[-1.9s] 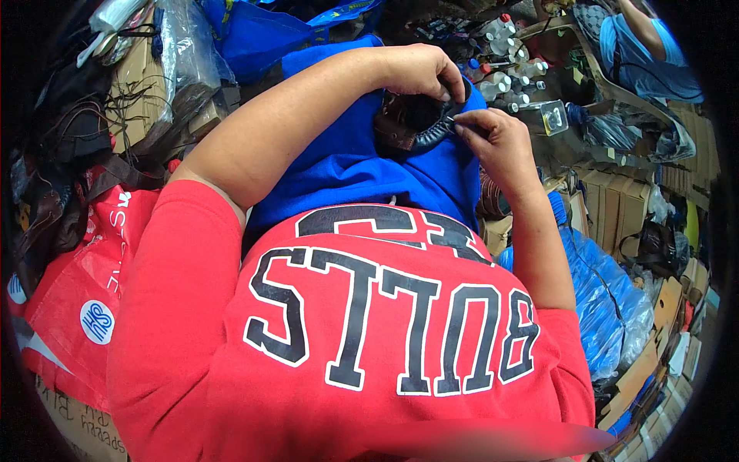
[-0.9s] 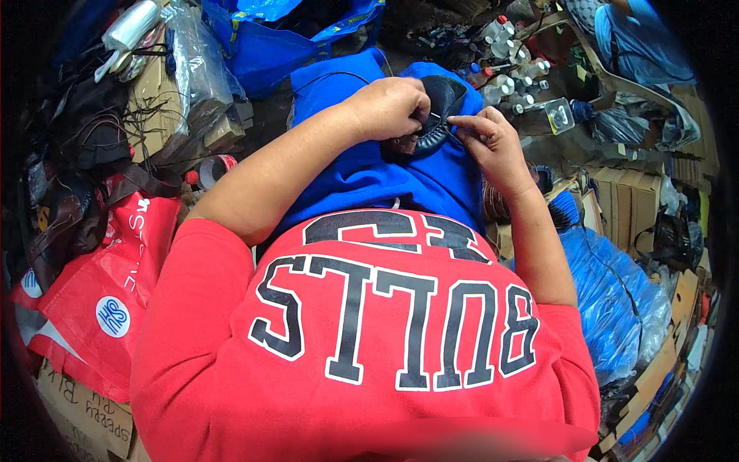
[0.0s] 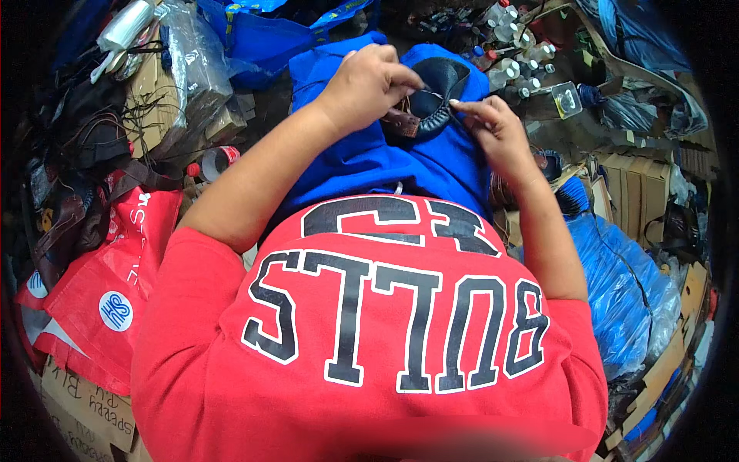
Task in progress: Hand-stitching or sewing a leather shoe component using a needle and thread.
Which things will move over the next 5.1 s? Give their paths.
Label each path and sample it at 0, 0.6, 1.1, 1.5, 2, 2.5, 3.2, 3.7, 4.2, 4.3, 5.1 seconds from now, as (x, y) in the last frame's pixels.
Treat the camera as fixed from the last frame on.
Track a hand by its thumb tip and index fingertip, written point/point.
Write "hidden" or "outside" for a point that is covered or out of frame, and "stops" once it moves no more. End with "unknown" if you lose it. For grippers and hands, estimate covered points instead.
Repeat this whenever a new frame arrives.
dark thread with needles: (446, 100) (446, 100) (447, 103) (447, 102) (447, 101) (446, 105) (474, 106) (448, 90) (438, 94) (437, 95) (451, 100)
right hand: (468, 124)/(455, 104) (470, 110)/(456, 101) (471, 113)/(456, 103) (469, 115)/(454, 103) (466, 117)/(452, 102) (451, 106)/(451, 100) (509, 115)/(509, 117) (472, 106)/(468, 102) (530, 133)/(528, 125) (540, 127)/(539, 125) (635, 204)/(634, 194)

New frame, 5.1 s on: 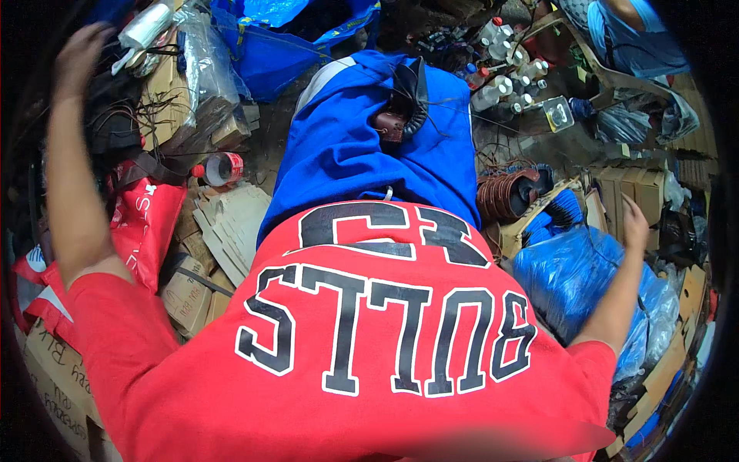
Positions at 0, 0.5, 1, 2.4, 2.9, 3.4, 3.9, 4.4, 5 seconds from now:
dark thread with needles: (445, 115) (432, 104) (387, 73) (430, 108) (430, 100) (414, 94) (415, 102) (429, 103) (450, 98)
right hand: (627, 209)/(625, 200) (488, 130)/(487, 103) (442, 89)/(449, 92) (502, 121)/(518, 137) (530, 104)/(525, 103) (467, 81)/(466, 68) (459, 113)/(469, 120) (480, 116)/(489, 124) (469, 103)/(464, 95)

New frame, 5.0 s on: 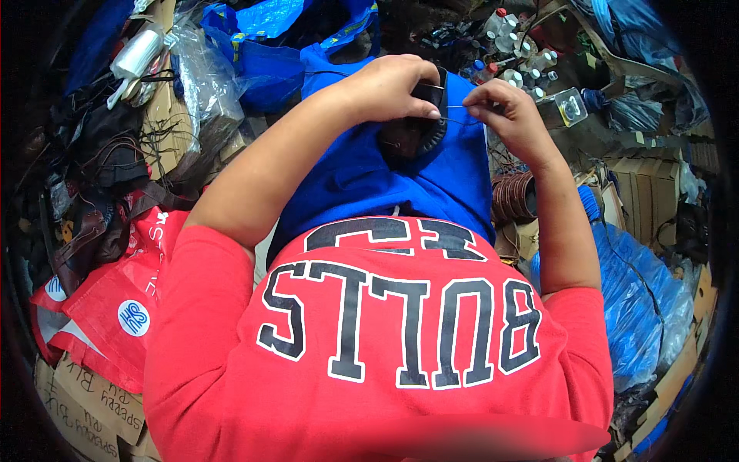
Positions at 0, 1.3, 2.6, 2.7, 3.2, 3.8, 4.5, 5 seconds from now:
dark thread with needles: (457, 106) (445, 112) (459, 121) (443, 117) (454, 135) (449, 122) stops
left hand: (431, 110)/(436, 77) (431, 105)/(445, 85) (313, 31)/(321, 56) (348, 86)/(351, 77) (398, 160)/(400, 134) (448, 110)/(449, 84) (437, 114)/(447, 95) (428, 116)/(450, 107)
right hand: (478, 111)/(472, 102) (459, 123)/(456, 118) (526, 130)/(517, 126) (518, 128)/(521, 100) (456, 104)/(471, 116) (441, 135)/(462, 146) (468, 139)/(460, 126) (463, 135)/(459, 127)

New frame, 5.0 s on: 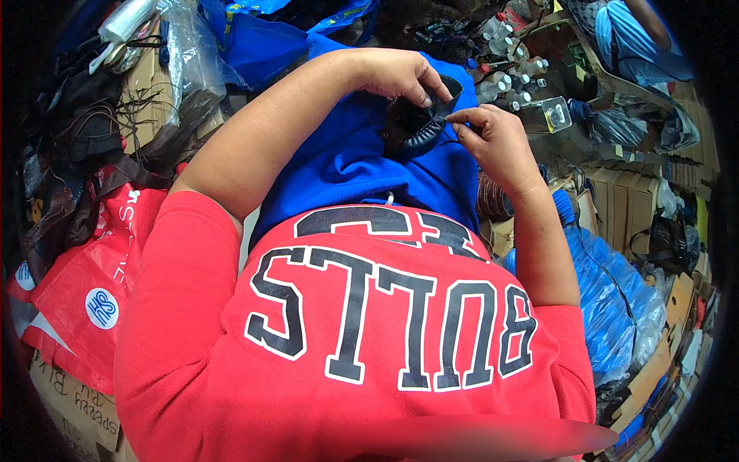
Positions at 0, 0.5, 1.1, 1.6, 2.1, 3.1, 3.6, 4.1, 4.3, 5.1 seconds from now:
dark thread with needles: (443, 119) (443, 116) (446, 117) (443, 115) (420, 112) (437, 118) (439, 118) (437, 116) (439, 114) (455, 117)
left hand: (424, 107)/(446, 101) (437, 108)/(448, 98) (421, 117)/(433, 81) (427, 107)/(446, 92) (298, 66)/(299, 57) (399, 107)/(414, 108) (413, 112)/(424, 108) (412, 118)/(424, 108) (422, 122)/(426, 110) (417, 114)/(418, 109)
right hand: (458, 129)/(454, 121) (456, 127)/(452, 117) (453, 129)/(452, 119) (447, 124)/(445, 117) (452, 139)/(445, 123) (464, 130)/(445, 117) (459, 132)/(444, 117) (453, 132)/(442, 117) (451, 131)/(443, 114) (465, 139)/(469, 140)

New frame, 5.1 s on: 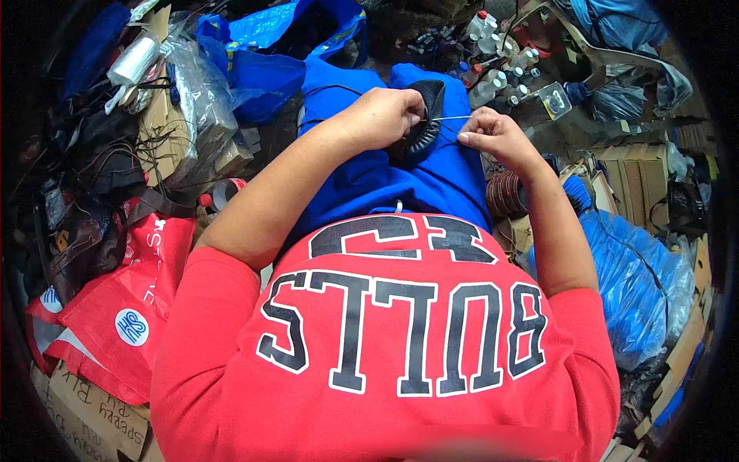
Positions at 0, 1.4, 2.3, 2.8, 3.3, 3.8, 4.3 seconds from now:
dark thread with needles: (450, 118) hidden (424, 126) (429, 131) (440, 117) (437, 122) (431, 120)
left hand: (415, 120)/(415, 116) (408, 118)/(416, 141) (377, 122)/(363, 121) (318, 86)/(310, 59) (431, 119)/(426, 104) (425, 123)/(433, 116) (419, 97)/(422, 69)
right hand: (464, 137)/(468, 137) (497, 86)/(479, 104) (468, 137)/(476, 145) (535, 133)/(527, 124) (458, 113)/(453, 109) (456, 136)/(446, 125) (444, 122)/(438, 118)

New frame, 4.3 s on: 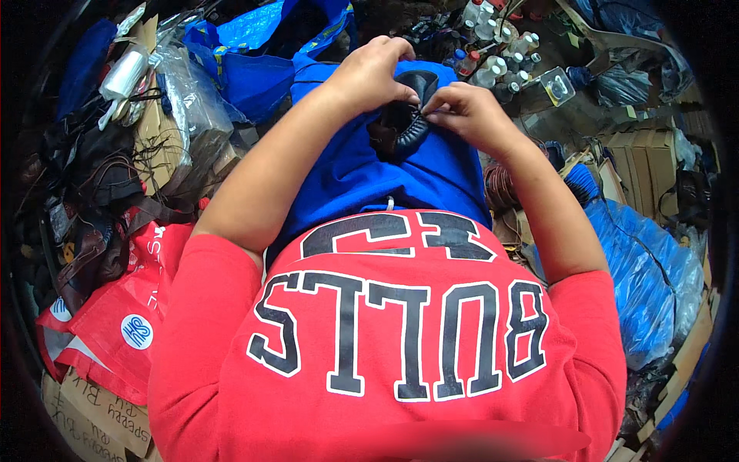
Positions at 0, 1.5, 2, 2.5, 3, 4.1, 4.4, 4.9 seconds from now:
black and brown leather shoe upper: (402, 119) (417, 107) (407, 122) (411, 119) (411, 124) (409, 125) (411, 122) (411, 118)
dark thread with needles: (421, 112) (416, 100) (424, 105) (455, 111) (438, 114) stops
left hand: (408, 90)/(410, 60) (405, 146)/(406, 122) (418, 100)/(419, 83) (432, 107)/(433, 95) (418, 109)/(434, 99) (424, 107)/(439, 101) (432, 107)/(440, 99) (432, 107)/(431, 101)
right hand: (436, 114)/(429, 110) (425, 96)/(432, 78) (428, 109)/(444, 109) (478, 128)/(469, 115) (458, 121)/(449, 114) (452, 119)/(446, 111) (456, 120)/(445, 114) (445, 122)/(438, 112)

